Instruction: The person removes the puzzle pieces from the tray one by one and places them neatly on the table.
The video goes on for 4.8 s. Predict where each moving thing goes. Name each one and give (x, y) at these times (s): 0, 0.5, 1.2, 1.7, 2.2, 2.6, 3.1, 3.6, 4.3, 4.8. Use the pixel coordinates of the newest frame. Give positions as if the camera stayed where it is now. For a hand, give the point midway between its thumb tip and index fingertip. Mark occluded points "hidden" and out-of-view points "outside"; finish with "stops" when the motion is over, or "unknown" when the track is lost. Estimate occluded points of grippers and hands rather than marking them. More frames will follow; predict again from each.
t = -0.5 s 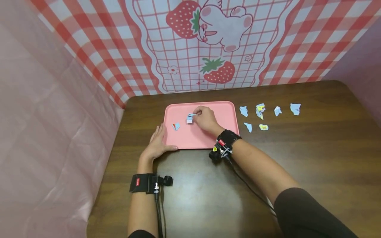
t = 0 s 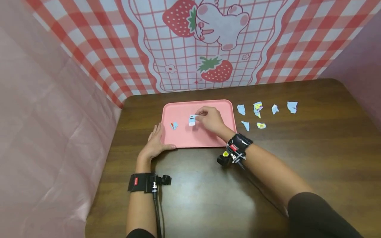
light blue puzzle piece with dark mark and white edge: (193, 120) (222, 126) (273, 124) (281, 124) (280, 124) stops
right hand: (199, 116) (227, 121) (279, 119) (286, 119) (286, 119) (286, 120) (284, 121) (276, 113) (196, 113) (181, 122)

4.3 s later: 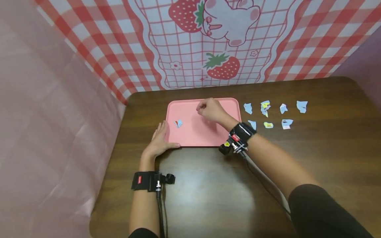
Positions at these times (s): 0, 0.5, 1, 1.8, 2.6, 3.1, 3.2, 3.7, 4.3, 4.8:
light blue puzzle piece with red-orange stripe: (179, 124) (179, 124) (180, 123) (183, 126) (231, 126) (273, 122) (280, 121) (305, 120) stops
right hand: (202, 111) (186, 121) (183, 124) (189, 125) (235, 123) (278, 119) (284, 119) (306, 117) (309, 118) (310, 117)

